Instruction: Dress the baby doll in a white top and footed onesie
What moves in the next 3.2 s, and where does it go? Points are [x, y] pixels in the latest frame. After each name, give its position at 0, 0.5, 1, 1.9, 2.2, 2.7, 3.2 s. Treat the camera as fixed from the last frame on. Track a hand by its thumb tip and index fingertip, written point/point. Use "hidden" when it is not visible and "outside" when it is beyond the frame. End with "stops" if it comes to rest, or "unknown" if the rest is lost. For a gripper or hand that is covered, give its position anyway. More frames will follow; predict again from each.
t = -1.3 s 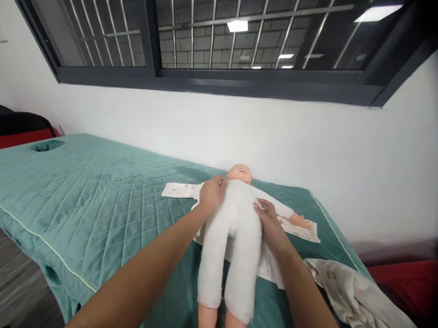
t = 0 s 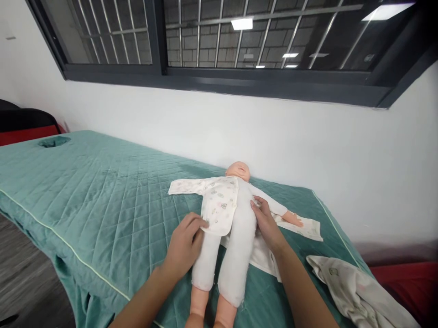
left hand: [200, 228]/[209, 227] [194, 227]/[204, 223] [201, 238]/[203, 221] [221, 200]/[222, 190] [241, 188]/[240, 182] [244, 186]/[244, 181] [281, 212]/[281, 208]
right hand: [252, 201]/[252, 196] [252, 200]/[252, 196] [251, 201]/[252, 197] [252, 202]/[251, 197] [253, 205]/[248, 197] [252, 206]/[249, 196] [301, 210]/[298, 223]

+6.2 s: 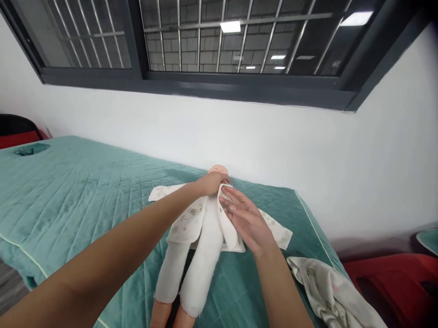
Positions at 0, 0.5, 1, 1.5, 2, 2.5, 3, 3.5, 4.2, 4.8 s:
right hand: [231, 203]/[228, 188] [213, 211]/[210, 205] [217, 208]/[214, 198] [220, 235]/[223, 215] [233, 243]/[241, 232] [235, 258]/[238, 249] [224, 250]/[223, 222] [214, 256]/[211, 237] [254, 227]/[253, 221] [271, 217]/[270, 213]

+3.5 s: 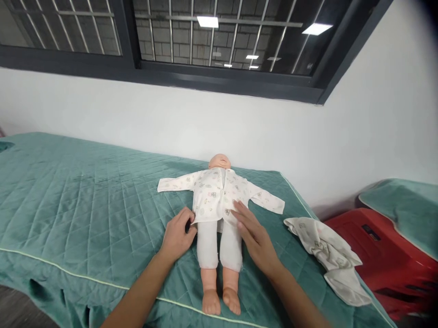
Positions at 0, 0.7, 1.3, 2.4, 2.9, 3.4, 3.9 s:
left hand: [191, 224]/[192, 225] [187, 208]/[188, 210] [188, 208]/[190, 215] [156, 188]/[159, 178] [158, 188]/[162, 181] [159, 187]/[162, 181] [172, 191]/[174, 182]
right hand: [239, 222]/[232, 209] [258, 200]/[257, 196] [270, 192]/[269, 188] [283, 196]/[289, 190] [250, 184]/[248, 180] [219, 165]/[221, 170] [231, 217]/[231, 202]

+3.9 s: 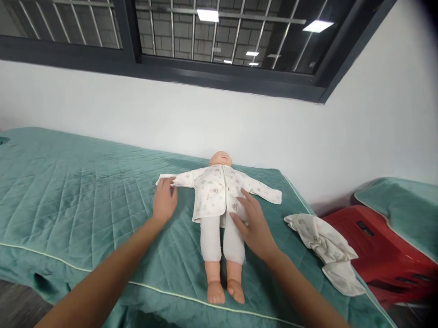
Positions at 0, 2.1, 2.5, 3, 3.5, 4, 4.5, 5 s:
white printed baby pants: [327, 247] [258, 242] [267, 268] outside outside [215, 297] [203, 278] [207, 276]
left hand: [175, 188]/[177, 180] [250, 247]/[253, 237] unknown
right hand: [235, 214]/[235, 199] [286, 259]/[272, 230] unknown

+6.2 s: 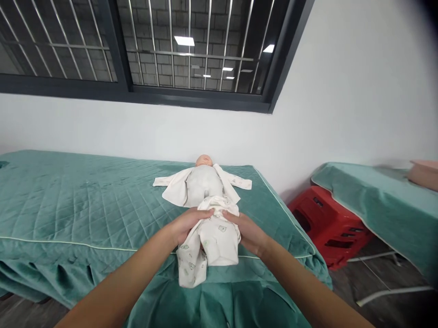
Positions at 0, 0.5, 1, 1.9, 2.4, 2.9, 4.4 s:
white printed baby pants: [209, 237] [209, 251] [203, 237] [200, 216] [201, 209] [203, 214] [207, 233]
left hand: [217, 212]/[221, 213] [220, 232]/[219, 232] [220, 210]/[222, 213] [203, 195]/[204, 191] [206, 194]/[209, 191] [198, 188]/[200, 189] [194, 244]/[190, 244]
right hand: [222, 211]/[213, 211] [220, 232]/[215, 232] [226, 212]/[221, 208] [212, 199]/[211, 191] [210, 184]/[207, 182] [202, 194]/[196, 190] [205, 211]/[201, 211]

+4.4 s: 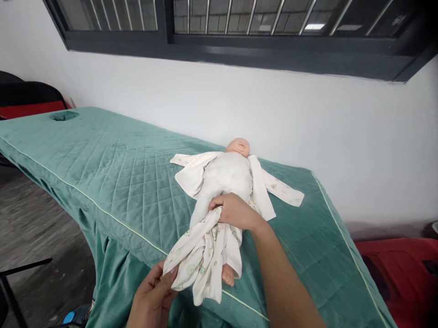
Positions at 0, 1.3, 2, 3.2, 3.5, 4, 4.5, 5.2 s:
white printed baby pants: [207, 251] [205, 234] [210, 223] [200, 235] [197, 235] [198, 248] [202, 268] [204, 261]
left hand: [182, 261]/[181, 254] [197, 193]/[198, 194] [207, 179]/[208, 172] [199, 232]/[206, 216] [193, 204]/[201, 204] [194, 244]/[203, 240] [198, 298]/[209, 282] [192, 237]/[196, 239]
right hand: [215, 217]/[209, 215] [211, 210]/[208, 202] [219, 193]/[216, 190] [206, 215]/[207, 208] [199, 229]/[196, 218] [200, 228]/[204, 224] [209, 256]/[211, 248] [209, 235]/[212, 230]

